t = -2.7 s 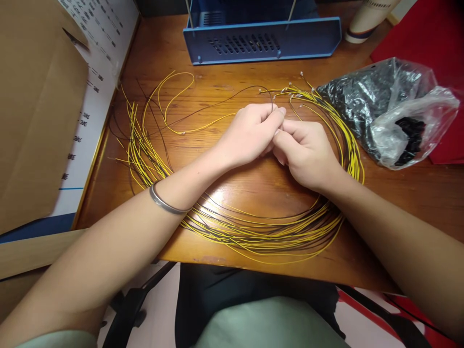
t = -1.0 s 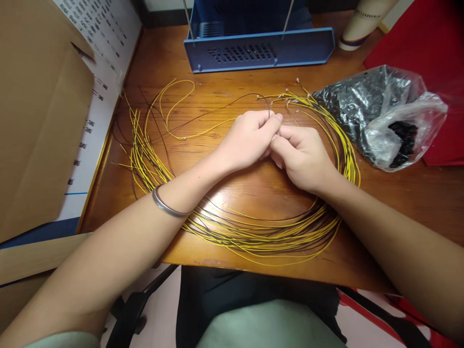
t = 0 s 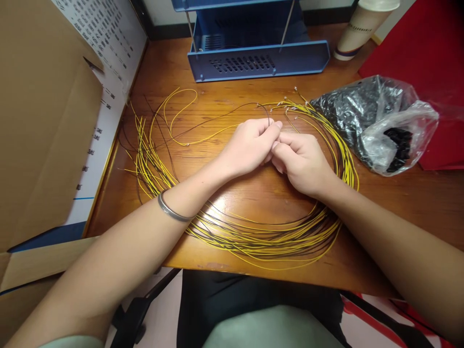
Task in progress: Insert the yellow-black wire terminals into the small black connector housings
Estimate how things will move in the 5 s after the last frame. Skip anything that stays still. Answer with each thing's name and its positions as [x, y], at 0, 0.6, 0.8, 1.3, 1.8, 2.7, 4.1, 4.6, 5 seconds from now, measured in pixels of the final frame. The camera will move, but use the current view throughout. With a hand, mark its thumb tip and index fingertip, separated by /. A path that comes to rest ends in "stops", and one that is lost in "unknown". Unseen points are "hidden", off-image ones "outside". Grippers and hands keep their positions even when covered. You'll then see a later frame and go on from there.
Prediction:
yellow-black wire pair: [204, 139] [202, 139] [204, 137] [203, 127] [207, 125] [204, 135] [205, 134] [211, 125] [211, 124]
small black connector housing: hidden hidden hidden [283, 140] [284, 129] [293, 117] [291, 119] [302, 114] [303, 113]
left hand: [285, 120]/[271, 148] [282, 86]/[260, 133] [302, 110]/[267, 144] [282, 104]/[275, 124] [281, 102]/[273, 122] [289, 131]/[287, 138] [289, 127]/[286, 132] [288, 133]/[287, 139] [290, 138]/[287, 143]
right hand: [269, 144]/[276, 166] [269, 143]/[272, 164] [272, 140]/[280, 166] [278, 124]/[270, 150] [279, 113]/[274, 136] [296, 95]/[288, 125] [289, 102]/[282, 122] [306, 85]/[291, 111] [310, 82]/[292, 110]

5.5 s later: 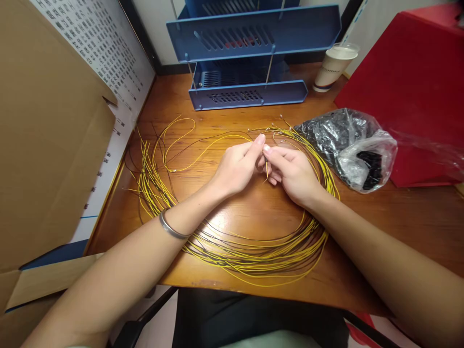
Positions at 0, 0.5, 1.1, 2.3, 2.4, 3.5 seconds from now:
yellow-black wire pair: [203, 153] [196, 119] [187, 99] [190, 106] [192, 106] [236, 160]
left hand: [269, 132]/[259, 169] [258, 127]/[245, 159] [253, 116]/[239, 154] [261, 132]/[247, 163] [262, 134]/[248, 164] [314, 244]/[274, 243]
right hand: [262, 145]/[268, 170] [250, 160]/[260, 180] [249, 161]/[261, 181] [382, 171]/[389, 163] [381, 173]/[385, 164] [297, 160]/[301, 117]

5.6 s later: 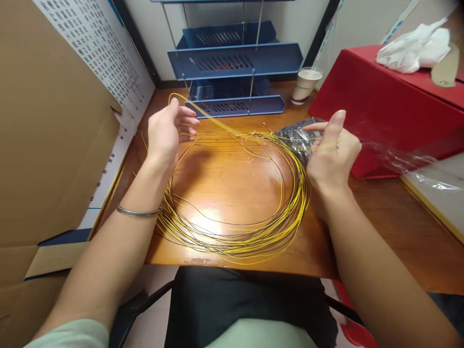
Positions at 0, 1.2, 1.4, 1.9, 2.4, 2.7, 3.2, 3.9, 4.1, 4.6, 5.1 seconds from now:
yellow-black wire pair: [221, 125] [263, 167] [260, 174] [259, 168] [272, 187] [280, 189] [236, 134] [236, 133] [236, 128] [244, 114] [268, 144]
left hand: [184, 96]/[193, 116] [275, 195]/[267, 203] [266, 198]/[261, 211] [266, 205]/[254, 218] [262, 240]/[239, 244] [269, 185]/[247, 199] [233, 155]/[224, 142] [220, 141]/[219, 144] [218, 134]/[219, 142] [221, 126]/[224, 132] [240, 156]/[243, 132]

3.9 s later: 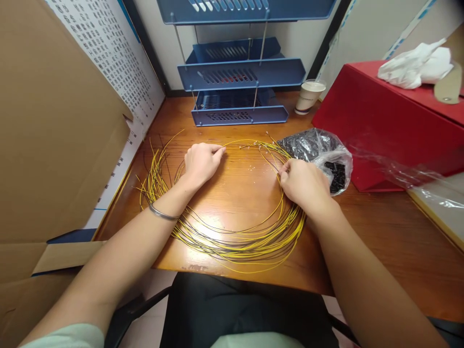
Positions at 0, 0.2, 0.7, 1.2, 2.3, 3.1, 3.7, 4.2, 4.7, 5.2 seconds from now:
yellow-black wire pair: [239, 141] [240, 137] [247, 125] [271, 153] [315, 207] [302, 208] [315, 198] [288, 201] hidden hidden
left hand: [224, 148]/[223, 152] [222, 142]/[223, 149] [224, 136]/[228, 140] [242, 164]/[246, 141] [275, 250]/[259, 220] [314, 220]/[304, 200] [240, 191]/[212, 201] [204, 192]/[203, 197] [250, 254]/[237, 236] [261, 215]/[245, 221]
right hand: [286, 172]/[282, 174] [282, 170]/[281, 170] [277, 156]/[284, 139] [270, 155]/[264, 161] [315, 126]/[300, 123] [338, 97]/[311, 123] [349, 127]/[336, 129] [287, 156]/[283, 157] [291, 164]/[289, 158] [270, 173]/[266, 177]

